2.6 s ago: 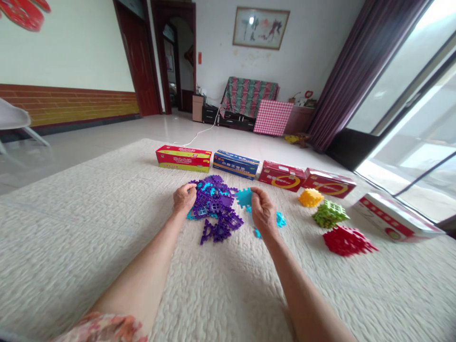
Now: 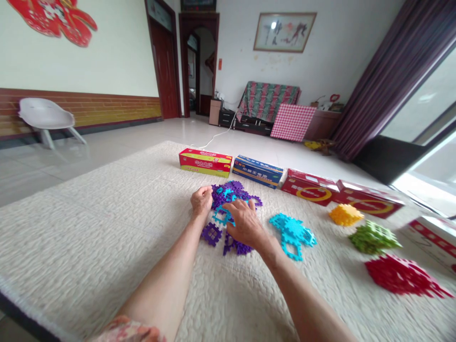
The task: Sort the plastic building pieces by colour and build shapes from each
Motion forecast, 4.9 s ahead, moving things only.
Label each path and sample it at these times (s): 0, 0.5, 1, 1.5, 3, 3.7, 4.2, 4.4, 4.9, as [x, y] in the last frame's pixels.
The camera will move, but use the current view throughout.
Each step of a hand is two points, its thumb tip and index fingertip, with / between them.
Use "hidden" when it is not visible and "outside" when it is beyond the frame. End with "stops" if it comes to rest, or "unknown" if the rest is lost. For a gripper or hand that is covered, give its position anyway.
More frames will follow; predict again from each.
cyan square frame piece: [222, 216] [289, 217] hidden hidden hidden hidden hidden hidden hidden
cyan square frame piece: hidden [232, 221] [232, 221] [232, 221] [244, 201] [283, 212] stops
left hand: [209, 191]/[212, 188] [210, 192]/[213, 188] [210, 192]/[213, 189] [211, 192]/[213, 188] [211, 193]/[213, 190] [211, 193]/[213, 190] [228, 199]/[226, 188] [226, 197]/[226, 193] [209, 187]/[213, 190]
right hand: [230, 222]/[222, 208] [299, 226]/[293, 211] [243, 225]/[238, 209] [237, 218]/[236, 204] [251, 207]/[246, 207] [290, 235]/[276, 226] [258, 249]/[245, 238] stops

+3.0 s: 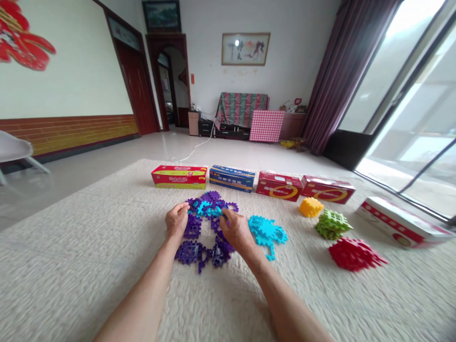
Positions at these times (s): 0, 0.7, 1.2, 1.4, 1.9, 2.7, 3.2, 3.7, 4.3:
cyan square frame piece: [215, 212] [252, 216] [252, 216] [252, 216] [252, 216] [252, 216] [252, 216] [252, 216] hidden
cyan square frame piece: hidden hidden hidden hidden [199, 208] [199, 208] [197, 210] [190, 204] [251, 219]
left hand: [186, 208]/[189, 204] [186, 208]/[189, 205] [203, 211]/[202, 200] [201, 210]/[202, 206] [182, 203]/[187, 205] [190, 206]/[192, 207] [191, 218]/[193, 217] [188, 200]/[185, 199] [247, 212]/[246, 208]
right hand: [223, 216]/[219, 217] [258, 238]/[244, 231] [231, 258]/[217, 249] [230, 257]/[217, 250] [230, 256]/[217, 251] [230, 256]/[217, 252] [230, 255]/[217, 250] [230, 257]/[218, 252] [281, 214]/[276, 207]

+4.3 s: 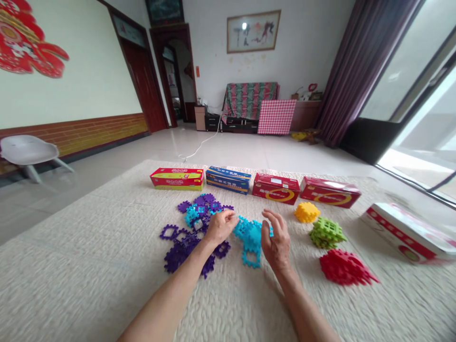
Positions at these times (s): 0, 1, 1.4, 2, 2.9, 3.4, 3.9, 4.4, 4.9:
solid cyan building tile: [192, 217] [196, 212] [196, 212] [188, 210] [217, 212] [251, 228] hidden hidden hidden
left hand: [235, 218]/[235, 214] [199, 216]/[197, 204] [198, 216]/[197, 203] [191, 210]/[190, 201] [216, 203]/[213, 201] [243, 221]/[247, 218] [248, 226]/[254, 222] [239, 215]/[242, 211] [216, 212]/[213, 202]
right hand: [266, 223]/[262, 215] [266, 225]/[262, 222] [267, 225]/[262, 222] [267, 225]/[262, 222] [275, 222]/[269, 219] [269, 224]/[264, 220] [262, 229]/[259, 224] [275, 224]/[271, 222] [276, 224]/[271, 222]

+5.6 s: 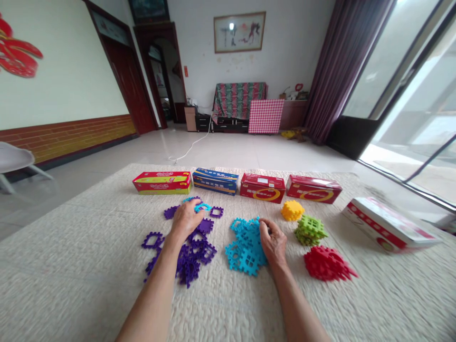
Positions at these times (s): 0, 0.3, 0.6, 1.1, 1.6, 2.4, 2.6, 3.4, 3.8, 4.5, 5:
cyan plastic building tile: [203, 207] [241, 227] [241, 230] hidden hidden hidden hidden hidden hidden hidden hidden
cyan plastic building tile: [187, 200] [187, 200] [187, 200] [187, 200] [187, 200] [189, 200] [189, 200] [236, 224] [231, 222] hidden hidden
left hand: [203, 210]/[201, 202] [242, 229]/[241, 218] [204, 209]/[205, 203] [175, 216]/[177, 208] [186, 215]/[186, 207] [191, 205]/[193, 196] [189, 207]/[192, 197] [233, 226]/[236, 215] [220, 217]/[225, 215] [209, 259]/[212, 244] [202, 224]/[206, 215]
right hand: [262, 223]/[258, 221] [263, 223]/[259, 221] [262, 223]/[259, 221] [262, 223]/[258, 221] [263, 222]/[259, 220] [265, 221]/[260, 219] [265, 221]/[260, 219] [270, 225]/[265, 222] [269, 231]/[266, 226] stops

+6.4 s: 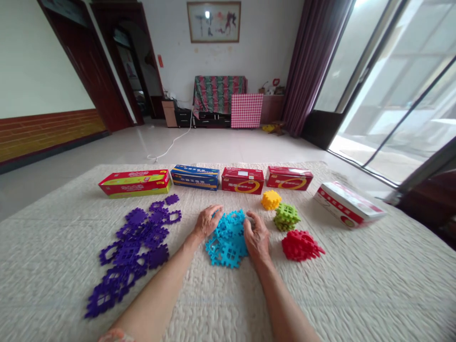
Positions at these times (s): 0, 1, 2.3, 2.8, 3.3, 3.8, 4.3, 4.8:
left hand: [222, 210]/[225, 208] [218, 206]/[223, 209] [221, 209]/[225, 212] [221, 209]/[224, 211] [221, 209]/[225, 210] [219, 206]/[223, 208] [219, 207]/[222, 207] [212, 203]/[216, 206]
right hand: [248, 220]/[247, 213] [230, 219]/[229, 213] [247, 230]/[229, 221] [245, 223]/[237, 211] [242, 219]/[240, 212] [241, 217]/[239, 213] [242, 213]/[244, 208] [246, 216]/[243, 210]

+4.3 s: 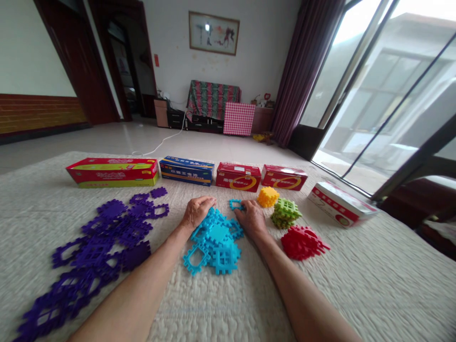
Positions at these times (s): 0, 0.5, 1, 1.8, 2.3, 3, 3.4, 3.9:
cyan square frame piece: hidden hidden hidden [213, 223] [215, 220] [248, 216] stops
right hand: [238, 209]/[240, 204] [243, 210]/[241, 204] [226, 225]/[223, 220] [220, 230]/[212, 220] [222, 224]/[220, 219] [244, 214]/[250, 206] [241, 218]/[249, 210] [242, 218]/[249, 208]

